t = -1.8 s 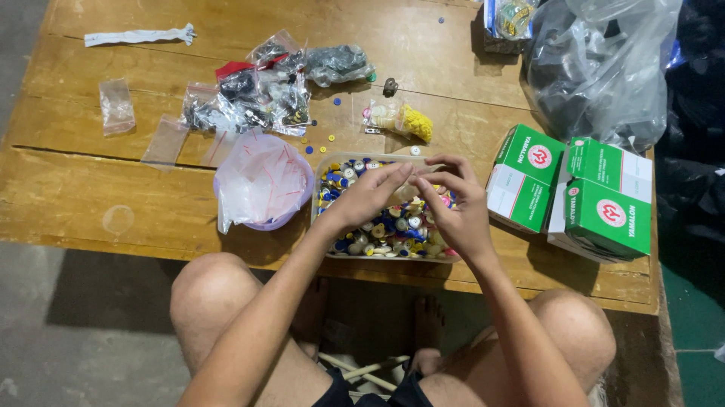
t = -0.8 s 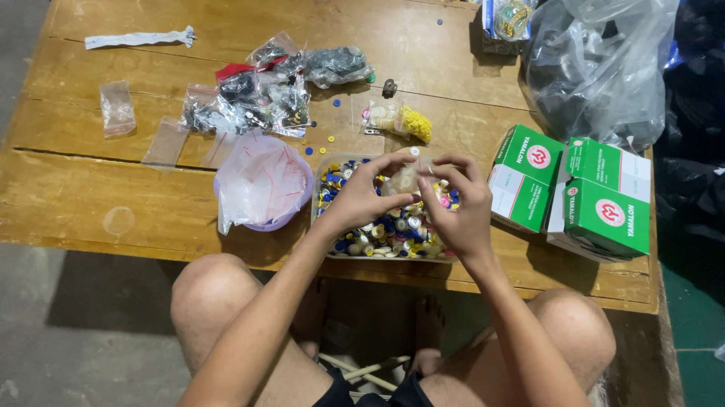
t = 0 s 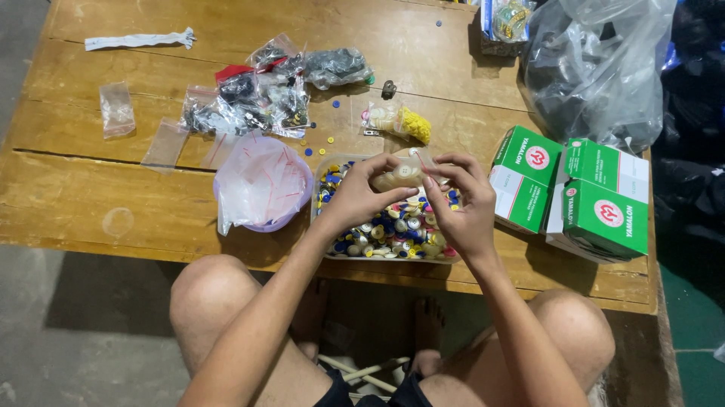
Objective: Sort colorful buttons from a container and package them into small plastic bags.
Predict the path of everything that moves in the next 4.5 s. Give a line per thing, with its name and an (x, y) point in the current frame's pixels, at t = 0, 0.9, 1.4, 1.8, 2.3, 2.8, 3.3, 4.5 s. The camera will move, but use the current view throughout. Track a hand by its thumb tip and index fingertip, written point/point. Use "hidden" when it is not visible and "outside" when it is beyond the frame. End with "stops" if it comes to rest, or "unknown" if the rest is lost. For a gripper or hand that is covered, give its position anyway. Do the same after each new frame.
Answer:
small zip bag of cream buttons: (402, 176) (401, 178) (405, 181) (402, 183) (383, 164) (373, 158) (373, 159) (387, 177)
left hand: (412, 193)/(411, 171) (414, 197)/(414, 172) (417, 179)/(429, 170) (412, 184)/(420, 176) (398, 154)/(405, 147) (385, 150)/(388, 145) (387, 152)/(390, 142) (404, 185)/(401, 160)
right hand: (426, 176)/(428, 166) (418, 183)/(423, 172) (426, 177)/(427, 170) (425, 177)/(423, 163) (394, 221)/(399, 191) (406, 207)/(401, 201) (397, 213)/(398, 200) (405, 185)/(407, 177)

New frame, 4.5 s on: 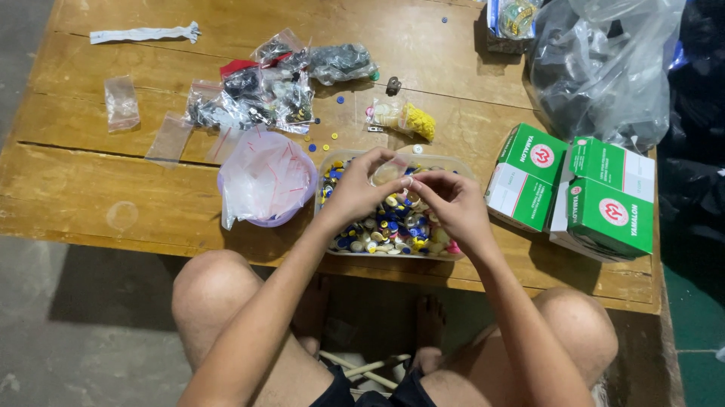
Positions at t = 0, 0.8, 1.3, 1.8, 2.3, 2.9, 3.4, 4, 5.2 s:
small zip bag of cream buttons: (391, 173) (379, 161) (378, 162) (385, 168) (388, 169) (388, 171) (392, 172) (400, 183) (392, 155)
left hand: (408, 181)/(405, 156) (403, 163)/(399, 141) (401, 165)/(397, 149) (409, 174)/(404, 153) (413, 177)/(409, 155) (414, 179)/(410, 154) (418, 177)/(416, 156) (425, 200)/(422, 172) (407, 176)/(392, 146)
right hand: (410, 181)/(411, 173) (413, 192)/(407, 183) (406, 195)/(403, 191) (424, 173)/(424, 166) (423, 175)/(421, 170) (421, 181)/(419, 179) (431, 171)/(434, 165) (419, 180)/(425, 172) (434, 170)/(430, 163)

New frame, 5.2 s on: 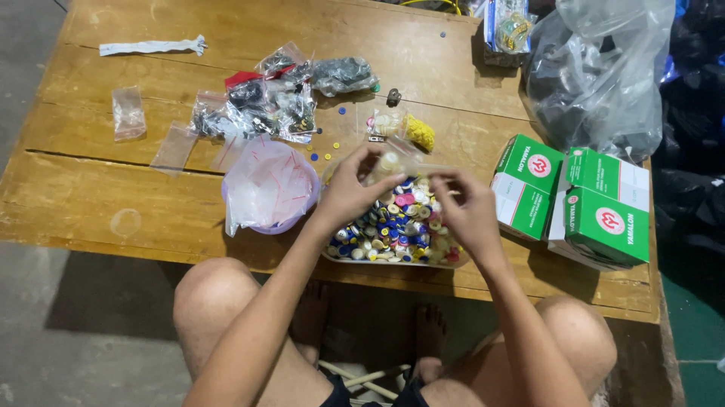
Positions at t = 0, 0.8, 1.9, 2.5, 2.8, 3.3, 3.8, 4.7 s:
small zip bag of cream buttons: (393, 164) (376, 163) (376, 156) (377, 158) stops
left hand: (408, 184)/(393, 156) (366, 138)/(389, 139) (378, 147)/(384, 138) (373, 148)/(382, 143) (374, 149)/(384, 144) (378, 152)/(386, 148) stops
right hand: (433, 180)/(430, 173) (421, 204)/(421, 199) (429, 199)/(429, 197) (418, 201)/(417, 193) (421, 189)/(420, 180) (416, 204)/(410, 201) (408, 200)/(401, 191) (406, 195)/(408, 194)

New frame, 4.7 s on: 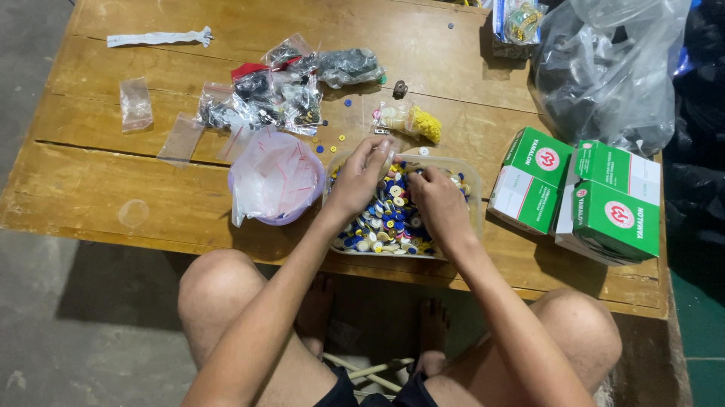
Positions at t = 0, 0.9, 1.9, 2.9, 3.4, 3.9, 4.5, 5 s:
small zip bag of cream buttons: (386, 151) (402, 175) (405, 185) (405, 183) (410, 183) (402, 181) (393, 154) (390, 154)
left hand: (387, 144)/(394, 140) (419, 187)/(417, 152) (416, 198)/(424, 160) (421, 200)/(421, 162) (429, 203)/(422, 162) (419, 197)/(413, 159) (421, 170)/(406, 148) (394, 148)/(398, 139)
right hand: (412, 188)/(413, 187) (426, 176)/(422, 169) (434, 183)/(423, 179) (426, 177)/(428, 164) (430, 175)/(435, 167) (407, 185)/(412, 174) (436, 177)/(441, 168) (414, 193)/(410, 185)

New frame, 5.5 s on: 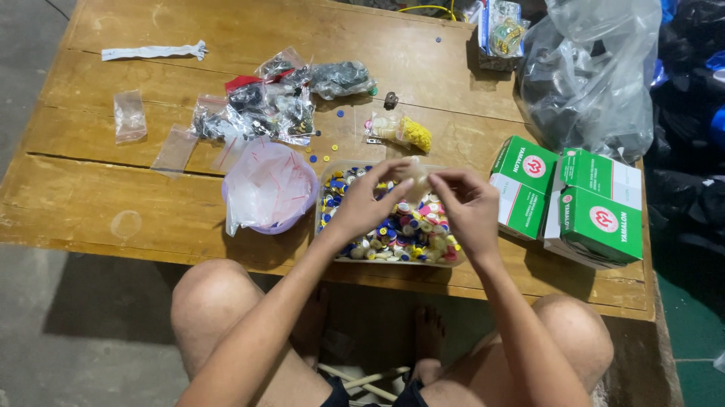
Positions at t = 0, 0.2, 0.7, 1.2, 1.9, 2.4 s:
small zip bag of cream buttons: (411, 181) (448, 156) (451, 132) (417, 144) stops
empty clear zip bag: hidden hidden hidden hidden (293, 149) (406, 215)
left hand: (414, 183)/(412, 163) (388, 154)/(388, 147) (314, 166)/(303, 150) (298, 162)/(298, 157) (303, 123)/(305, 125) (419, 185)/(420, 182)
right hand: (429, 176)/(431, 172) (469, 146)/(471, 144) (460, 127)/(458, 116) (426, 136)/(423, 139) (411, 205)/(407, 206) (415, 196)/(420, 191)

